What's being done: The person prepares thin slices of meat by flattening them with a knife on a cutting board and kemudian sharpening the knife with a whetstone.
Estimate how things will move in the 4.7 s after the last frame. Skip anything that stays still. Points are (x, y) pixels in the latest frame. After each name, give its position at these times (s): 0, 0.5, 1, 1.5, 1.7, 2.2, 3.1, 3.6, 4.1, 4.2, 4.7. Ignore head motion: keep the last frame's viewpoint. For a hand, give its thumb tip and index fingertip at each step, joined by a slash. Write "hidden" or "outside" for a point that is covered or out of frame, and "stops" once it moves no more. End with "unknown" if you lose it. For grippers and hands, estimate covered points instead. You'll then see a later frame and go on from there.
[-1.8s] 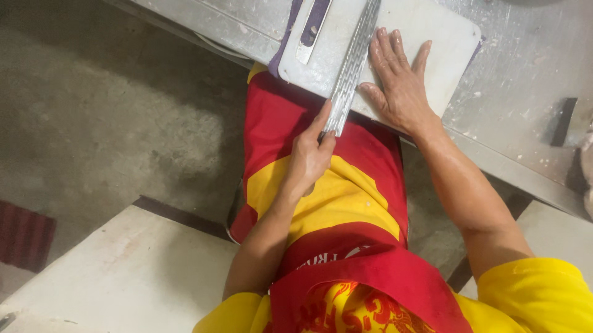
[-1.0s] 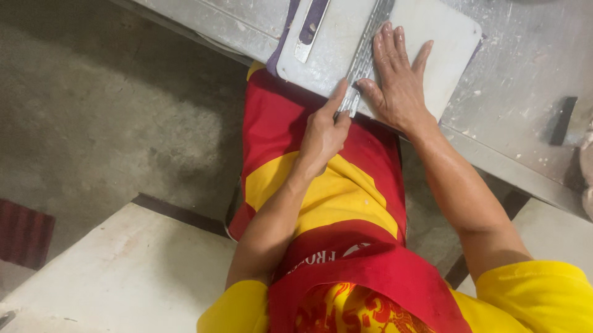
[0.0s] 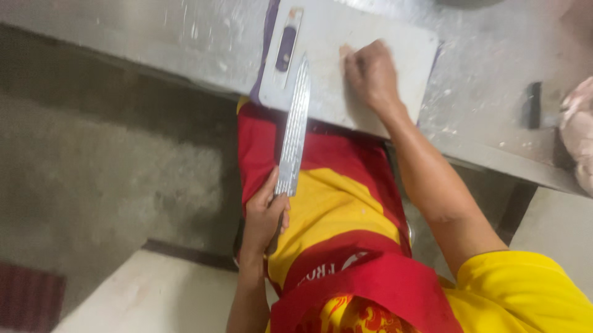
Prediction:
long patterned-blade knife: (294, 139) (305, 133) (297, 132) (293, 131) (310, 126) (328, 103) (333, 103) (344, 94) (339, 155) (337, 160) (324, 167)
small thin slice of pink meat: (347, 53) outside hidden hidden hidden hidden hidden hidden hidden hidden hidden
elongated strip of pink meat: hidden outside outside (342, 69) (344, 74) (344, 64) (341, 62) (343, 62) (352, 70) (355, 70) (346, 58)
left hand: (283, 198)/(279, 168) (290, 192)/(285, 164) (289, 194)/(282, 166) (287, 195)/(280, 167) (295, 191)/(288, 160) (310, 165)/(305, 133) (316, 160)/(312, 130) (329, 156)/(324, 126) (311, 213)/(311, 183) (311, 214)/(310, 184) (300, 223)/(301, 193)
right hand: (346, 59)/(358, 67) outside outside (361, 87)/(351, 81) (366, 102)/(355, 84) (347, 111)/(351, 73) (342, 114)/(352, 72) (338, 108)/(356, 67) (353, 88)/(378, 59) (368, 78)/(392, 53) (355, 58)/(361, 47)

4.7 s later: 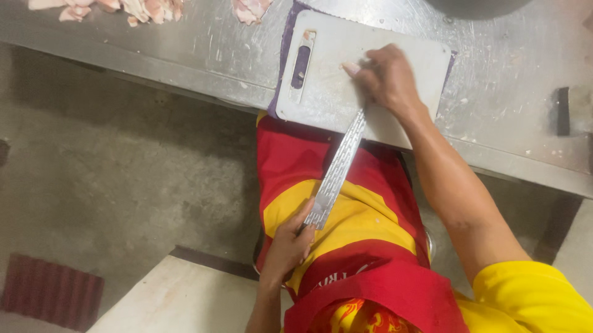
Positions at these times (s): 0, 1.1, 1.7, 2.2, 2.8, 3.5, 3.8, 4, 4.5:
long patterned-blade knife: (336, 174) (333, 124) (343, 102) (344, 115) (353, 97) (340, 173) (340, 137) (350, 132) (365, 93)
left hand: (312, 229)/(313, 199) (315, 187)/(312, 157) (324, 159)/(322, 129) (327, 167)/(322, 144) (335, 154)/(333, 127) (316, 223)/(316, 192) (319, 196)/(318, 167) (328, 187)/(326, 160) (343, 153)/(340, 130)
right hand: (366, 69)/(372, 59) (383, 119)/(379, 101) (353, 119)/(363, 83) (352, 118)/(363, 83) (351, 116)/(363, 81) (373, 99)/(400, 70) (366, 116)/(377, 80) stops

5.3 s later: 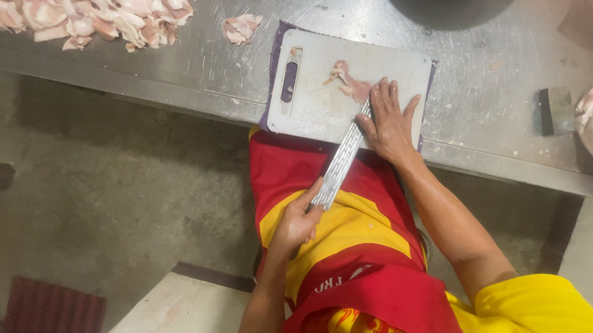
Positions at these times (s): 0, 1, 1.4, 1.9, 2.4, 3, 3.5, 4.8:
long patterned-blade knife: (343, 157) (357, 126) (366, 126) (367, 160) (338, 165) (322, 147) (314, 146) (306, 95)
elongated strip of pink meat: (353, 84) (349, 84) (353, 89) (374, 90) (378, 86) (358, 100) hidden hidden
left hand: (319, 207)/(320, 179) (340, 177)/(339, 149) (347, 178)/(343, 152) (344, 206)/(343, 178) (319, 223)/(319, 194) (311, 201)/(305, 175) (305, 201)/(298, 175) (303, 155)/(294, 130)
right hand: (358, 116)/(377, 85) (362, 119)/(381, 90) (365, 121)/(384, 93) (381, 108)/(403, 86) (405, 90)/(406, 90) (363, 103)/(362, 106) outside (425, 118)/(426, 112)

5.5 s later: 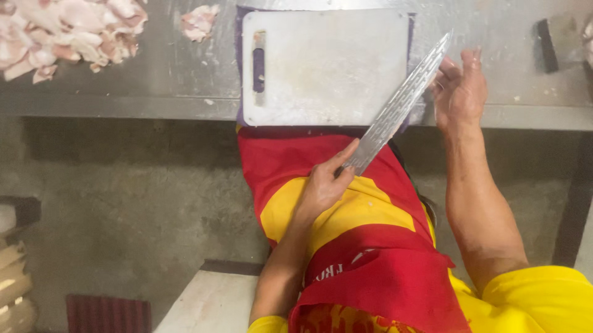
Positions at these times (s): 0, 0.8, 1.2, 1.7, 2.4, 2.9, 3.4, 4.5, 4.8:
long patterned-blade knife: (394, 113) (354, 89) (281, 95) (387, 140) (363, 131) (293, 121) (326, 116) (306, 106) (317, 111)
left hand: (350, 170)/(352, 143) (332, 148)/(329, 119) (283, 154)/(271, 130) (355, 182)/(358, 154) (331, 182)/(335, 155) (281, 172)/(275, 147) (316, 171)/(308, 146) (294, 164)/(289, 145) (298, 164)/(298, 143)
right hand: (481, 57)/(465, 51) (381, 113)/(375, 101) (423, 97)/(419, 87) (496, 84)/(476, 93) (396, 122)/(391, 126) outside outside outside outside

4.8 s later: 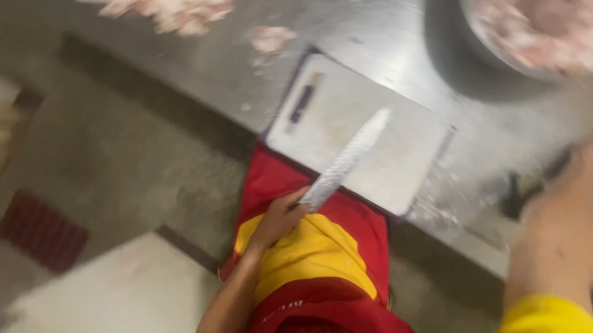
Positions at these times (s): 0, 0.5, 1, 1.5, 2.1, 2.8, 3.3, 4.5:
long patterned-blade knife: (340, 166) (309, 169) (329, 179) (396, 209) (482, 193) (501, 184) (488, 223) (537, 200)
dark rectangular whetstone: (521, 194) (521, 194) (511, 192) (458, 200) (464, 213) (449, 219) (472, 206) (471, 214)
left hand: (305, 208)/(311, 187) (282, 206)/(281, 185) (302, 211)/(302, 187) (355, 247)/(356, 217) (430, 219)/(439, 191) (437, 222)/(447, 193) (428, 241)/(438, 214) (447, 236)/(458, 208)
right hand: (534, 99)/(567, 96) (550, 120)/(557, 115) (502, 190)/(536, 185) (482, 208)/(470, 184) (512, 214)/(477, 172) (494, 214)/(453, 182) (512, 211)/(488, 184) (521, 215)/(483, 186)

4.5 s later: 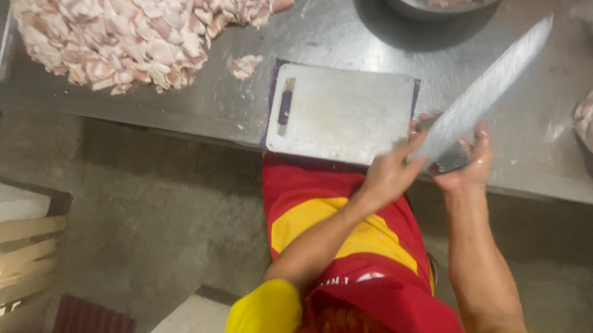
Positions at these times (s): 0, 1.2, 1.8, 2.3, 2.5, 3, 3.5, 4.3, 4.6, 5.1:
long patterned-blade knife: (475, 100) (412, 167) (405, 183) (403, 114) (429, 116) (467, 141) (426, 153) (492, 151) (461, 139) (412, 160)
dark rectangular whetstone: (443, 144) (449, 125) (452, 121) (431, 129) (423, 148) (431, 151) (475, 139) (410, 154) (420, 154) (462, 146)
left hand: (421, 164)/(421, 137) (371, 211)/(369, 189) (367, 219)/(367, 195) (375, 199)/(375, 198) (382, 179)/(382, 152) (391, 180)/(403, 157) (355, 191)/(365, 173) (398, 190)/(414, 166) (387, 181)/(399, 158) (351, 191)/(359, 174)
right hand: (483, 126)/(439, 115) (495, 100)/(438, 101) (500, 98)/(441, 98) (486, 117)/(430, 112) (469, 136)/(417, 124) (482, 134)/(428, 121) (537, 134)/(477, 112) (464, 139)/(409, 127) (470, 138)/(420, 124) (520, 137)/(462, 117)

